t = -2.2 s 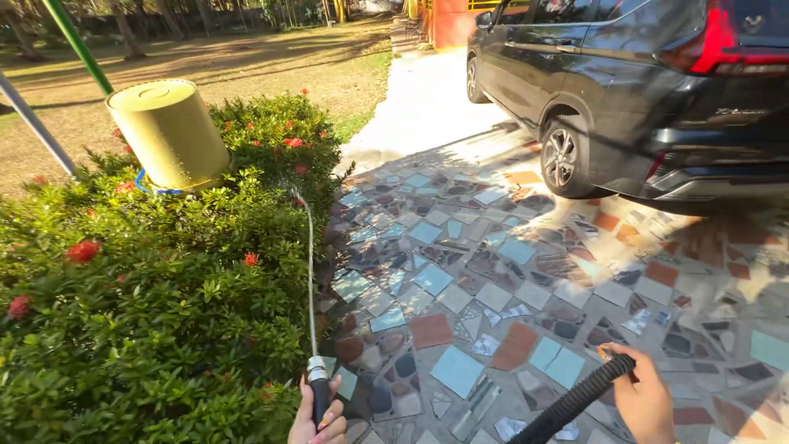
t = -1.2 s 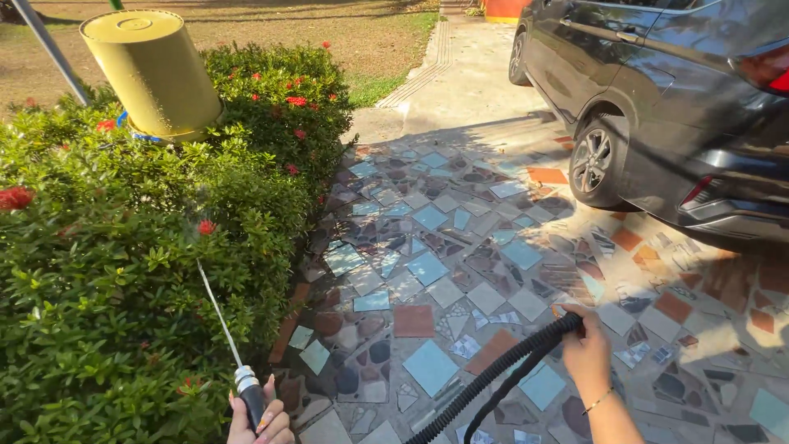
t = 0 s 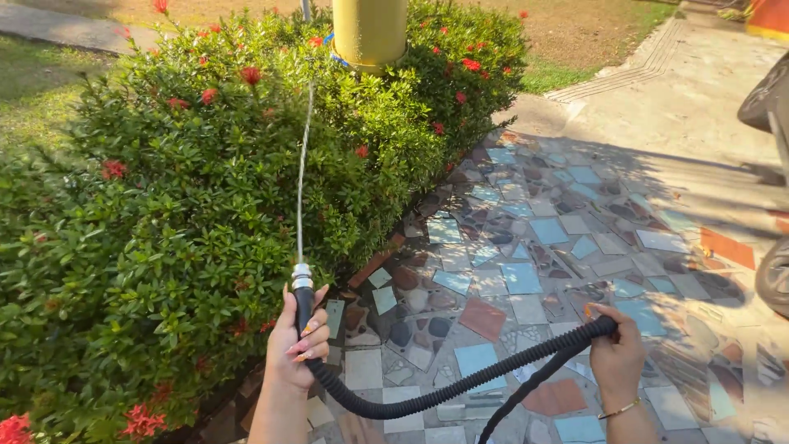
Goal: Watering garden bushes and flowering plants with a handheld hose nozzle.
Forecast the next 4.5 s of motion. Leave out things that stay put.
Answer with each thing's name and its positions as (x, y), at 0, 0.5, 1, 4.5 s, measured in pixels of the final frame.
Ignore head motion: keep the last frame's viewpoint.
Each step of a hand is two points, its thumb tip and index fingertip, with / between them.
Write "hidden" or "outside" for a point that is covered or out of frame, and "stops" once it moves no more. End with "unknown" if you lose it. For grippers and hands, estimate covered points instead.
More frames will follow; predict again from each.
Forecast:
black garden hose with metal-tipped nozzle: (303, 302) (312, 293) (296, 307) outside
left hand: (283, 294)/(324, 289) (293, 283)/(331, 280) (274, 301)/(314, 294) outside
right hand: (594, 325)/(601, 309) (594, 320)/(599, 302) (571, 304)/(572, 286) (229, 261)/(221, 263)

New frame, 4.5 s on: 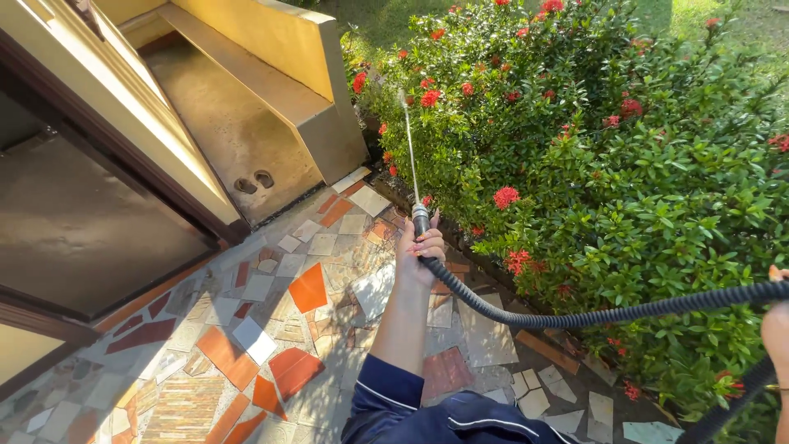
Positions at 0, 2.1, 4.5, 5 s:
black garden hose with metal-tipped nozzle: (422, 227) (384, 206) (427, 142) (413, 110)
left hand: (410, 216)/(437, 212) (367, 195)/(388, 194) (427, 145)/(438, 154) (421, 117)/(418, 121)
right hand: (778, 276)/(772, 268) (602, 392)/(618, 403) unknown

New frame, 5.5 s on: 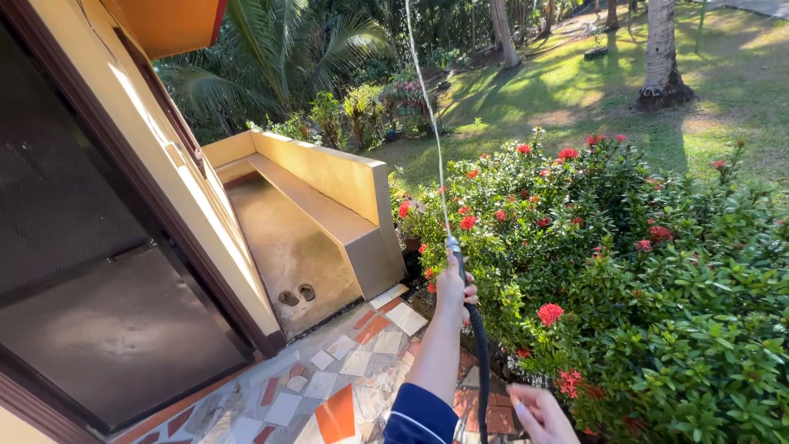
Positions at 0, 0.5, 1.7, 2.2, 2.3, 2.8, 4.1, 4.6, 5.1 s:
black garden hose with metal-tipped nozzle: (457, 260) (468, 237) (454, 204) (457, 203) stops
left hand: (447, 254)/(462, 259) (476, 226)/(479, 242) (466, 198)/(462, 202) (470, 198)/(461, 201) (471, 199)/(462, 202) stops
right hand: (517, 392)/(512, 376) (487, 248)/(479, 281) (476, 226)/(468, 249) (479, 226)/(468, 245) (480, 226)/(469, 245) (479, 230)/(469, 252) stops

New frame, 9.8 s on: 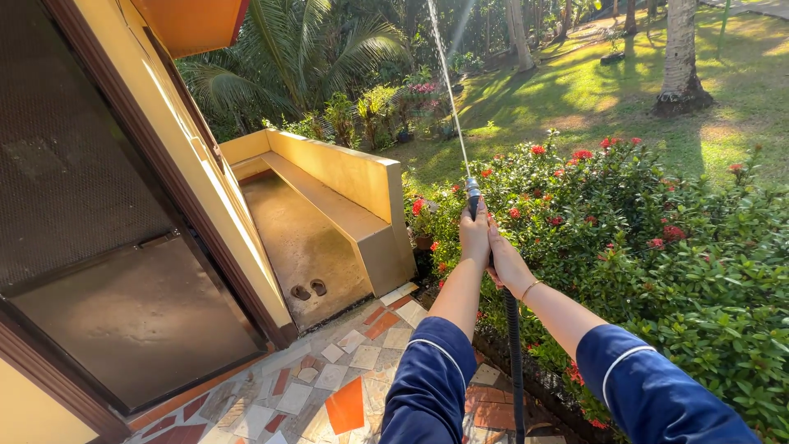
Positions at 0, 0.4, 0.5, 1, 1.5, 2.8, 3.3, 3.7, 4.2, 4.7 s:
black garden hose with metal-tipped nozzle: (473, 203) (472, 205) (472, 205) (470, 205) (467, 206) (471, 208) (471, 208) (471, 208) (469, 209) (459, 212)
left hand: (487, 201)/(484, 208) (483, 200)/(478, 206) (481, 201)/(476, 207) (481, 202)/(479, 209) (478, 204)/(477, 209) (483, 204)/(480, 210) (482, 204)/(478, 209) (481, 204)/(477, 209) (482, 204)/(481, 212) (470, 206)/(471, 216)

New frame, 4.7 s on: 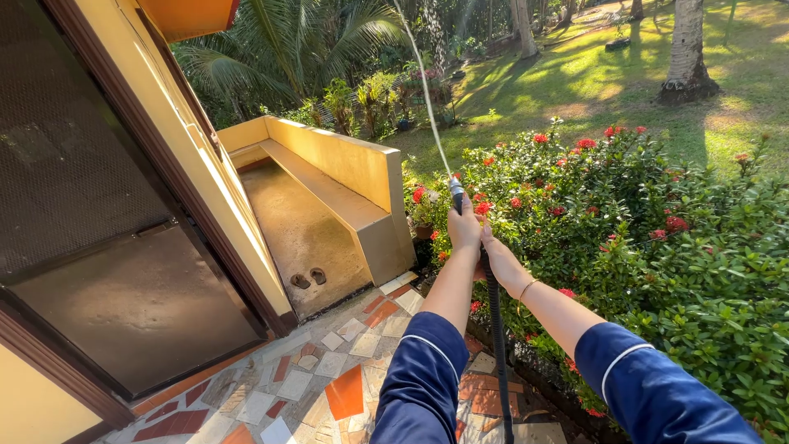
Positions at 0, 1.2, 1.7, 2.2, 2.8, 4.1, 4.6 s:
black garden hose with metal-tipped nozzle: (457, 201) (429, 214) (423, 205) (430, 197) (425, 198) (422, 211) (431, 206)
left hand: (469, 196)/(469, 205) (438, 208)/(447, 219) (418, 202)/(425, 214) (425, 191)/(434, 205) (426, 194)/(437, 200) (425, 205)/(431, 215) (438, 204)/(445, 216)
right hand: (484, 226)/(474, 251) (448, 291)/(448, 290) (446, 308)/(445, 317) (460, 291)/(453, 304) (475, 283)/(459, 296) (478, 291)/(460, 304) (487, 292)/(468, 306)

